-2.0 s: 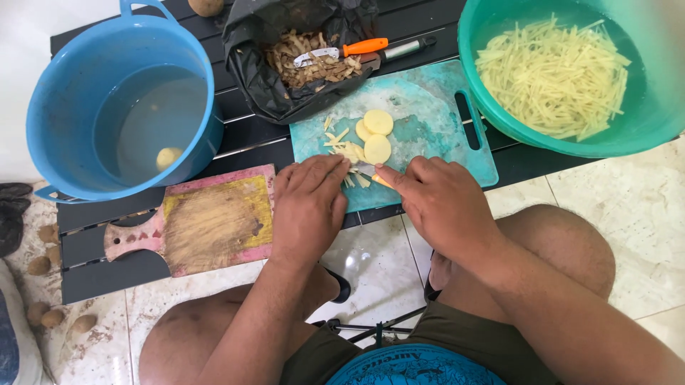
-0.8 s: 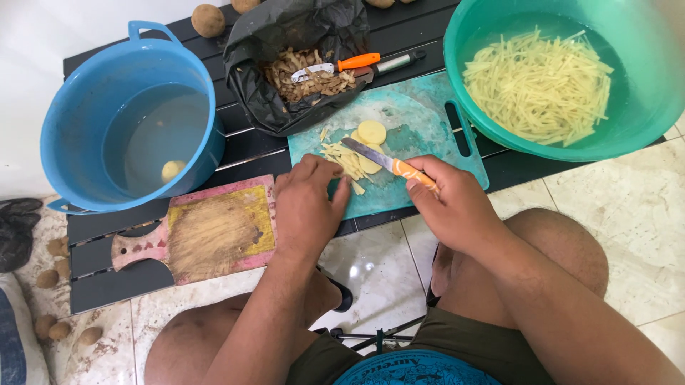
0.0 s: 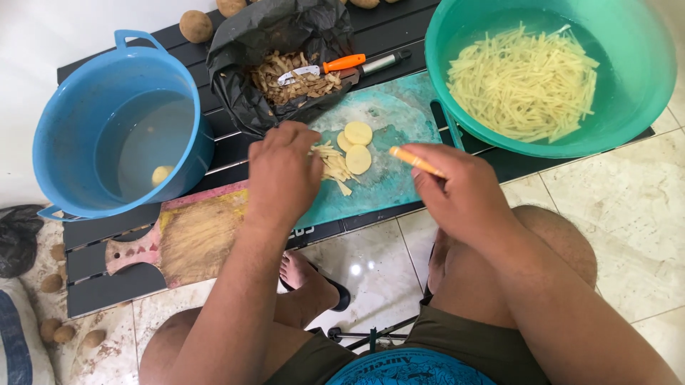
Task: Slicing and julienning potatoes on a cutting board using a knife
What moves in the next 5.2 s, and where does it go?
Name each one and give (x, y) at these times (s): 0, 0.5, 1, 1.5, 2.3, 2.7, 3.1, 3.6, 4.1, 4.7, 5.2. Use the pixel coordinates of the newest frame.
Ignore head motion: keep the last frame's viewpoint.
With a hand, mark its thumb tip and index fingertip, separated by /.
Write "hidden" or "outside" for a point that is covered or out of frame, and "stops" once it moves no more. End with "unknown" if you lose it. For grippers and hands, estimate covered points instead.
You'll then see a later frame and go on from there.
paring knife with orange patterned handle: (395, 152) (407, 136) (334, 199) (344, 193) (336, 203) (334, 198) (335, 202) (327, 198) (334, 205) (327, 197) (335, 205)
round potato slice: (359, 159) (322, 167) (283, 175) (306, 190) stops
left hand: (314, 161)/(320, 144) (363, 161)/(358, 152) (273, 178)/(274, 165) (309, 204)/(304, 177) stops
right hand: (418, 173)/(401, 148) (426, 162)/(413, 143) (367, 234)/(337, 197) (369, 232)/(346, 191) (367, 243)/(342, 206) (363, 237)/(338, 198) (364, 245)/(341, 204) (357, 238)/(332, 201) (362, 247)/(340, 207) (354, 239)/(333, 199) (363, 247)/(342, 206)

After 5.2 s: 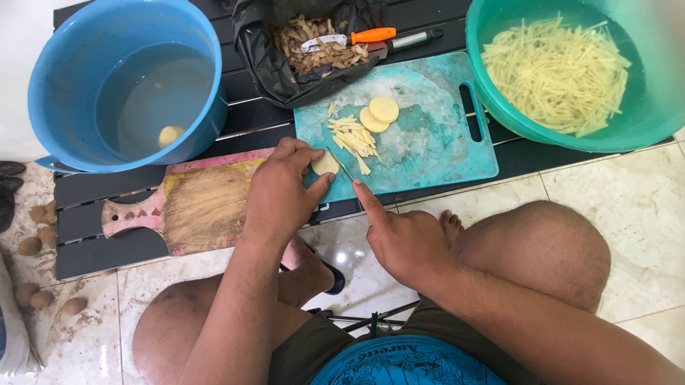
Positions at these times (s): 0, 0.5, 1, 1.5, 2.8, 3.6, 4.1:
right hand: (380, 227)/(362, 183) (380, 226)/(361, 182) (372, 229)/(354, 186) (378, 225)/(358, 181) (375, 224)/(358, 181) (364, 217)/(348, 176) (375, 230)/(355, 188)

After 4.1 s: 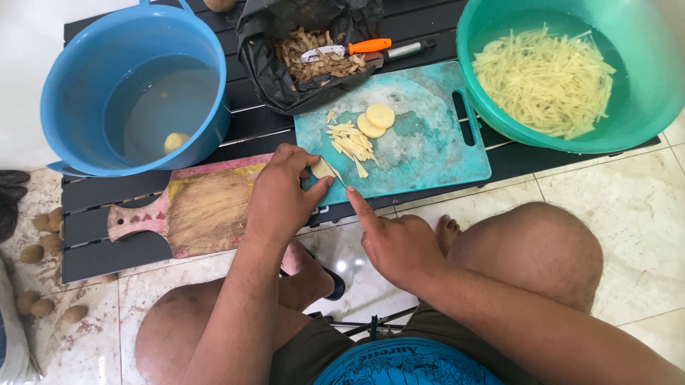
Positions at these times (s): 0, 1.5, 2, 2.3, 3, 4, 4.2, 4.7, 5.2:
right hand: (373, 231)/(354, 191) (361, 223)/(344, 181) (373, 232)/(353, 191) (368, 228)/(348, 190) (371, 231)/(353, 189) (370, 234)/(349, 194) (364, 226)/(345, 188) (372, 230)/(355, 188) (360, 229)/(341, 191)

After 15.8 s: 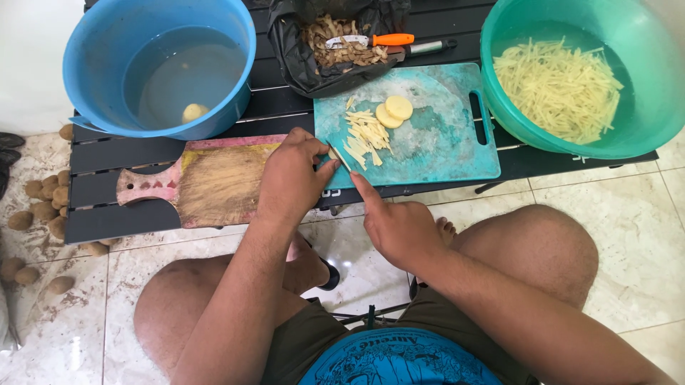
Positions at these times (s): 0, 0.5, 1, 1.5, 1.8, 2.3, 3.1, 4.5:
right hand: (372, 212)/(357, 175) (377, 212)/(362, 173) (370, 212)/(354, 174) (375, 209)/(362, 170) (374, 215)/(358, 174) (368, 212)/(352, 171) (374, 201)/(360, 161) (377, 211)/(363, 173)

